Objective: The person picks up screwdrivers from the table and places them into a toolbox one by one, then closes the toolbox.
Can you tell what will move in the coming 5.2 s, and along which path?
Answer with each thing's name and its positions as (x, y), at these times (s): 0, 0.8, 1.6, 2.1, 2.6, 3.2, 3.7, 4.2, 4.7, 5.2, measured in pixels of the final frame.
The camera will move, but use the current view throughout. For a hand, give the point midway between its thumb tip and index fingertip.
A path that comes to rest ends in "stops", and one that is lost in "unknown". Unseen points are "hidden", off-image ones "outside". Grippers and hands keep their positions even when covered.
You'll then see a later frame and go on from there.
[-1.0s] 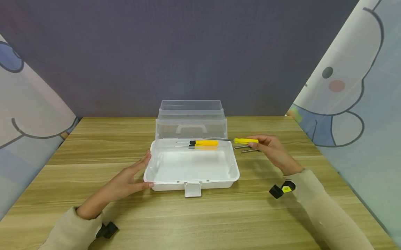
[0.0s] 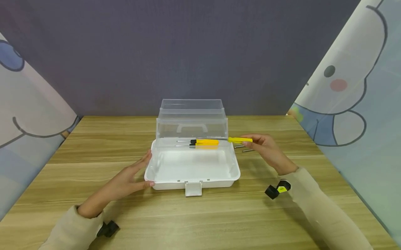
yellow-handled screwdriver: (232, 140) (224, 139) (214, 139) (211, 139) (210, 140) (207, 142) (205, 142) stops
right hand: (243, 141) (234, 140) (223, 140) (220, 140) (219, 140) (217, 144) (214, 144) stops

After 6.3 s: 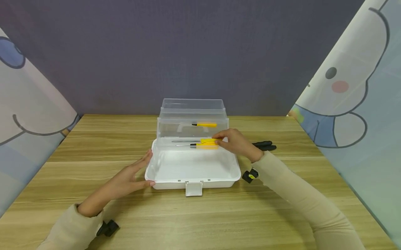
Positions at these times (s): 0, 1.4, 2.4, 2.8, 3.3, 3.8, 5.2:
right hand: (213, 141) (234, 139) (257, 143) (261, 142) (269, 141) (273, 144) (274, 149)

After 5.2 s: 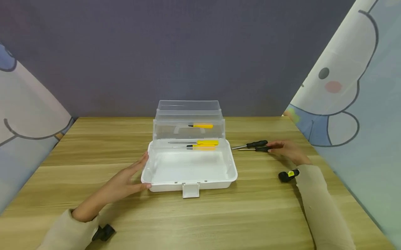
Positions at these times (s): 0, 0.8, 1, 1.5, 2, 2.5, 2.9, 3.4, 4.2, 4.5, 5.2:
black-handled screwdriver: (259, 149) (259, 150) (259, 150) (259, 149) (259, 147) (258, 145) (256, 143) (255, 141) (254, 138) stops
right hand: (270, 149) (269, 153) (269, 152) (270, 151) (271, 147) (270, 145) (269, 143) (267, 141) (266, 137) stops

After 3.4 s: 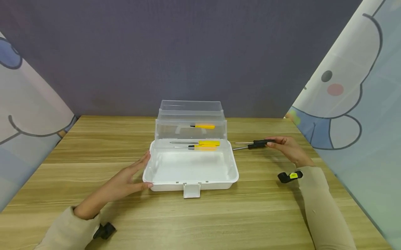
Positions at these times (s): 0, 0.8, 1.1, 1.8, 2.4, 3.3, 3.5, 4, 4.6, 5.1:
black-handled screwdriver: (257, 142) (256, 139) (255, 138) (254, 137) (250, 137) (238, 138) (236, 138) (229, 137) (221, 134) (218, 133)
right hand: (268, 142) (268, 139) (268, 138) (267, 136) (264, 135) (251, 137) (249, 137) (241, 136) (232, 133) (228, 133)

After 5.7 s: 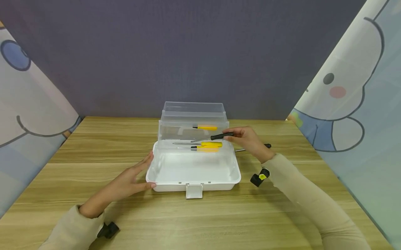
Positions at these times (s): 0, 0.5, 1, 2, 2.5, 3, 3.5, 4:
black-handled screwdriver: (214, 138) (213, 138) (211, 138) (207, 140) stops
right hand: (224, 136) (222, 137) (221, 138) (215, 141) (214, 140) (213, 141) (214, 140) (226, 138)

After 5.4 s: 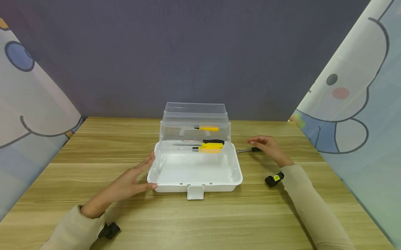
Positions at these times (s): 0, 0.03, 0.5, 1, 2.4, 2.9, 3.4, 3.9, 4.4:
right hand: (251, 142) (252, 142) (257, 141) (260, 141) (261, 150) (260, 151) (259, 152) (261, 150) (261, 147)

